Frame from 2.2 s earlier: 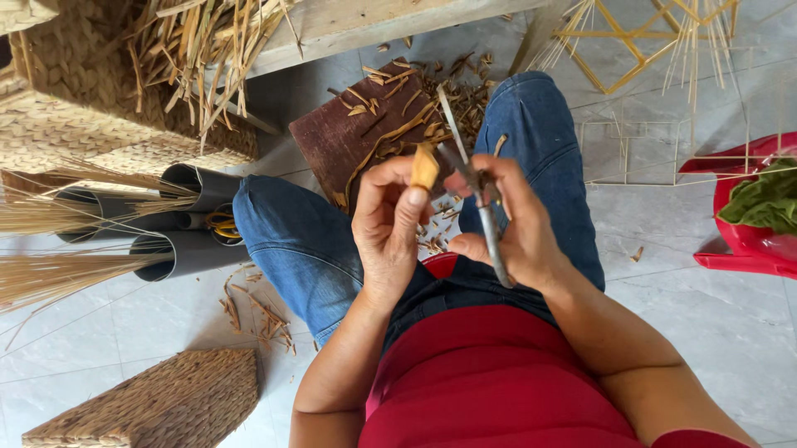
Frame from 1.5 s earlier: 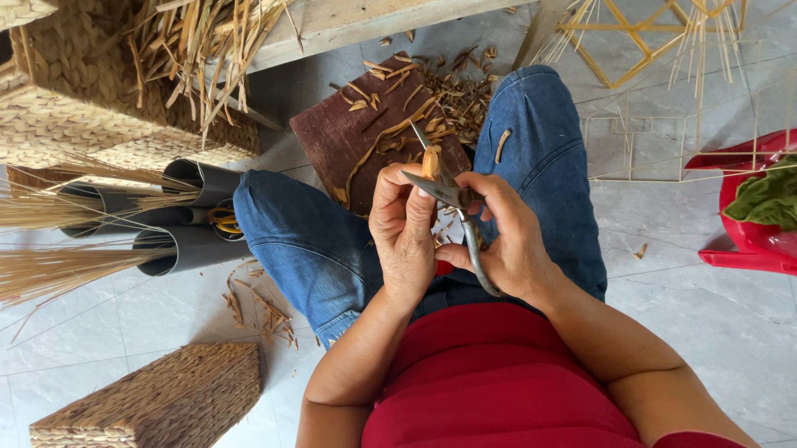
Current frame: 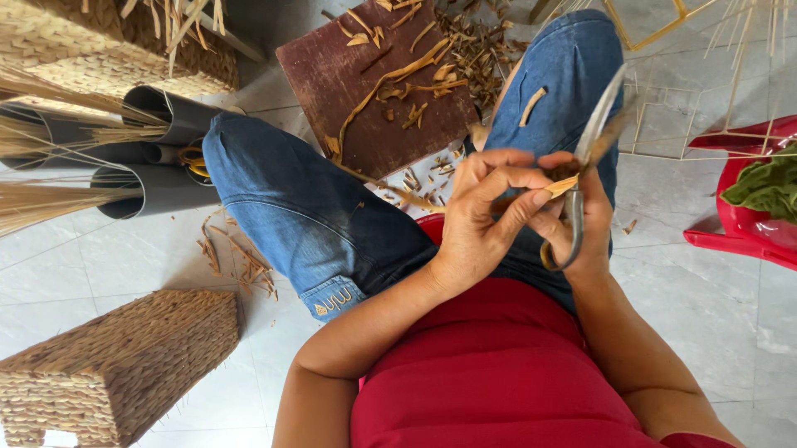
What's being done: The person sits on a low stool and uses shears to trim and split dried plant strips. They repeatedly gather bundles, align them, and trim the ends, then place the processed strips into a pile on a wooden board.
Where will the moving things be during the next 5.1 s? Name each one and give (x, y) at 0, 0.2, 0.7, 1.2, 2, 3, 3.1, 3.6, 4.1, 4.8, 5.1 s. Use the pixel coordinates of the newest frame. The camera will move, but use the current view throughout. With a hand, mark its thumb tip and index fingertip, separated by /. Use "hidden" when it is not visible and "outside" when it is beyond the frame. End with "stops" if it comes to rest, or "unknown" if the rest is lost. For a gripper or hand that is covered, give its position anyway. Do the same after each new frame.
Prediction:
metal shears: (580, 174) (627, 180) (752, 213) (688, 196) (567, 202) (526, 1) (512, 64) (531, 77) (443, 90) (479, 79) (513, 57)
long dried plant strip: (560, 187) (551, 193) (496, 158) (409, 236) (381, 226) hidden hidden hidden hidden hidden hidden
wavy dried plant strip: (377, 85) (377, 85) (377, 85) (377, 85) (377, 85) (377, 85) (377, 85) (419, 118) (402, 84) (453, 102) (435, 50)
left hand: (542, 196)/(539, 187) (562, 225)/(559, 192) (382, 116)/(400, 103) (433, 168)/(456, 157) (386, 151)/(397, 151) (297, 45)/(274, 25) (374, 96)/(364, 81) (422, 105)/(417, 108) (346, 47)/(359, 41) (441, 117)/(452, 82) (428, 78)/(433, 73)
right hand: (528, 213)/(547, 170) (559, 187)/(587, 162) outside/(776, 207) (674, 171)/(677, 137) (539, 217)/(548, 169) outside (493, 35)/(496, 24) (506, 71)/(519, 51) (431, 119)/(442, 94) (463, 94)/(466, 72) (486, 61)/(483, 45)

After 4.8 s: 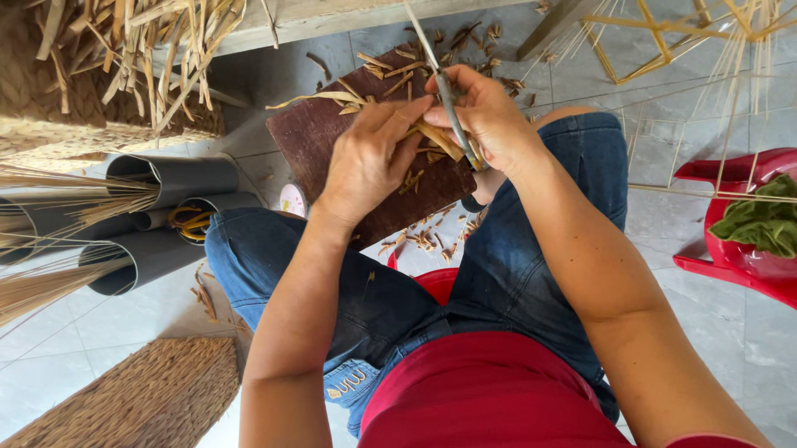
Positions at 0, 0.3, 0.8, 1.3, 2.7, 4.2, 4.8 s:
metal shears: (446, 93) (478, 64) (438, 75) (416, 62) (422, 86) hidden outside
wavy dried plant strip: (417, 122) (394, 65) (359, 43) (254, 63) (330, 47) (182, 139) (126, 162)
left hand: (408, 136)/(416, 100) (392, 96)/(397, 90) (363, 79)/(375, 79) (157, 66)/(178, 57) (342, 60)/(347, 65) (79, 111)/(120, 84) (10, 183)/(31, 131)
right hand: (430, 110)/(433, 86) (450, 77)/(447, 59) (424, 120)/(429, 68) (412, 110)/(412, 75) (414, 122)/(419, 95) unknown

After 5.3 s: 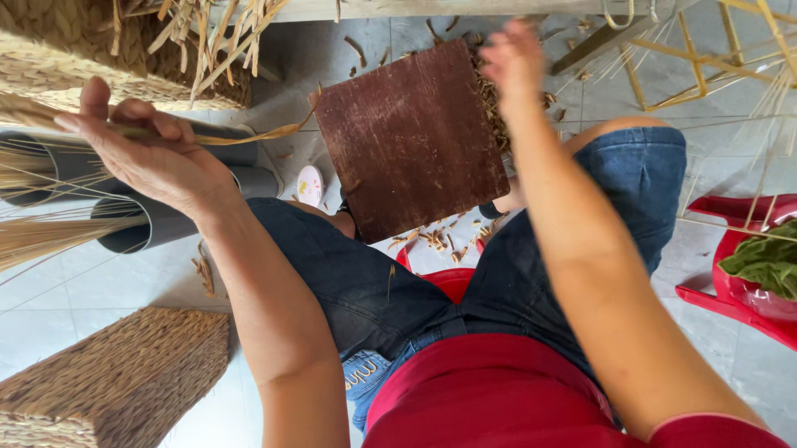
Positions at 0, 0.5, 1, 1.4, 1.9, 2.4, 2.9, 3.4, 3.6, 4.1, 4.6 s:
wavy dried plant strip: (193, 137) (265, 86) (442, 136) (448, 89) (406, 102) (413, 102) (415, 97) (427, 116) (437, 129) (456, 155) (455, 157)
left hand: (69, 126)/(99, 75) (190, 41)/(219, 6) (446, 143)/(437, 131) (323, 87)/(323, 73) (324, 45)/(302, 13) (290, 40)/(273, 20) (288, 57)/(276, 38) (354, 57)/(346, 39) (375, 57)/(368, 41) (436, 61)/(432, 39) (443, 104)/(439, 80)
right hand: (491, 42)/(498, 25) (359, 173)/(352, 146) (469, 109)/(463, 91) (588, 69)/(583, 64) (487, 136)/(491, 133) (484, 142)/(498, 123) (490, 135)/(493, 117) (482, 152)/(495, 129) (466, 144)/(478, 100) outside outside

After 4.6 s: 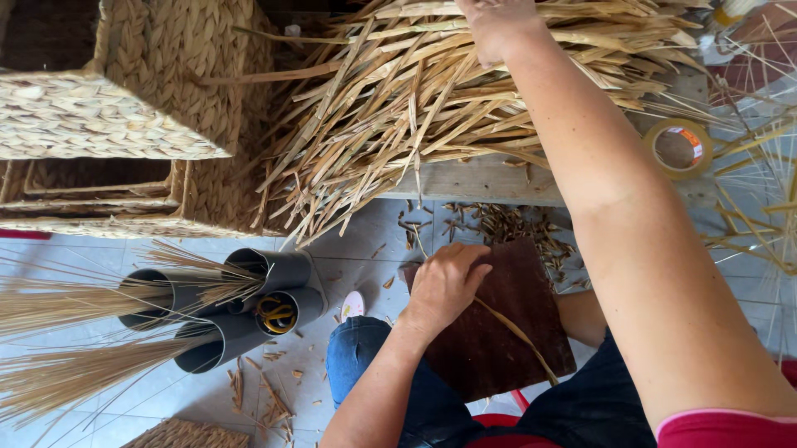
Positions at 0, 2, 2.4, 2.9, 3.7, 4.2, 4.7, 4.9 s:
bundle of dried plant strips: hidden (527, 96) (464, 101) (457, 111) (443, 120) (443, 125) stops
left hand: (489, 268)/(486, 249) (543, 170)/(489, 69) (522, 155)/(501, 106) (503, 160)/(484, 130) (461, 124)/(455, 78) (447, 136)/(445, 84) (450, 145)/(455, 91) (446, 139)/(452, 91)
right hand: (489, 63)/outside (498, 44)/(507, 48) (472, 112)/(487, 78) (483, 131)/(483, 108) (642, 106)/(569, 96) (575, 165)/(569, 150) (512, 200)/(516, 194) (521, 194)/(530, 192)

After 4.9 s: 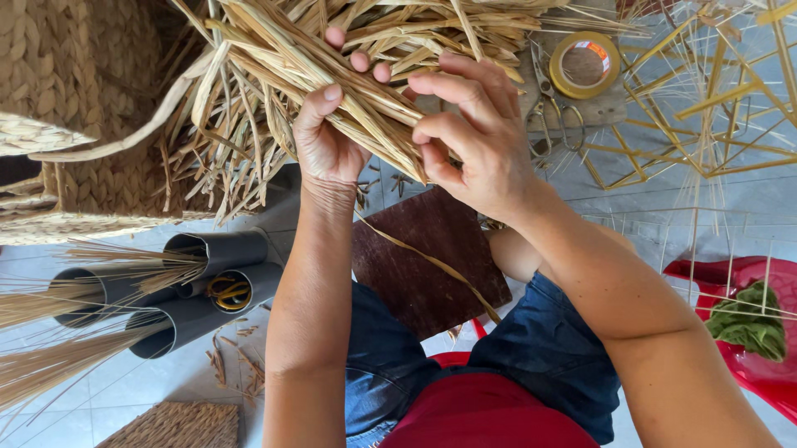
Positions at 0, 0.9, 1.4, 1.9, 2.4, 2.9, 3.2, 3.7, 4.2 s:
bundle of dried plant strips: (324, 77) (337, 76) (314, 160) (340, 268) (389, 246) (396, 244) (401, 245) (409, 233) (410, 233)
left hand: (337, 90)/(335, 36) (392, 85)/(372, 45) (255, 148)/(265, 136) (261, 284)/(257, 275) (383, 272)/(375, 267) (445, 229)/(413, 206) (432, 250)/(426, 206) (428, 230)/(435, 202) (445, 239)/(443, 195)
right hand: (425, 138)/(427, 135) (421, 162)/(448, 53) (417, 171)/(417, 131) (443, 235)/(436, 218) (470, 200)/(455, 191) (469, 207)/(458, 192) (471, 228)/(463, 188) (446, 260)/(447, 260) (449, 269)/(450, 255)

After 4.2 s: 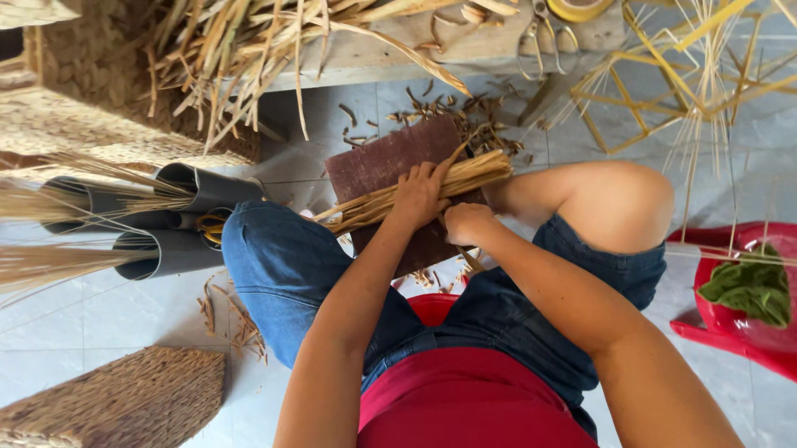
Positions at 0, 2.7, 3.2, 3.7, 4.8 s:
wavy dried plant strip: (445, 212) (438, 228) stops
loose bundle of dried plant strips: hidden hidden hidden (301, 14) (368, 83)
left hand: (447, 204)/(447, 158) (450, 146)/(449, 108) (352, 22)/outside (351, 27)/outside (385, 61)/(384, 63)

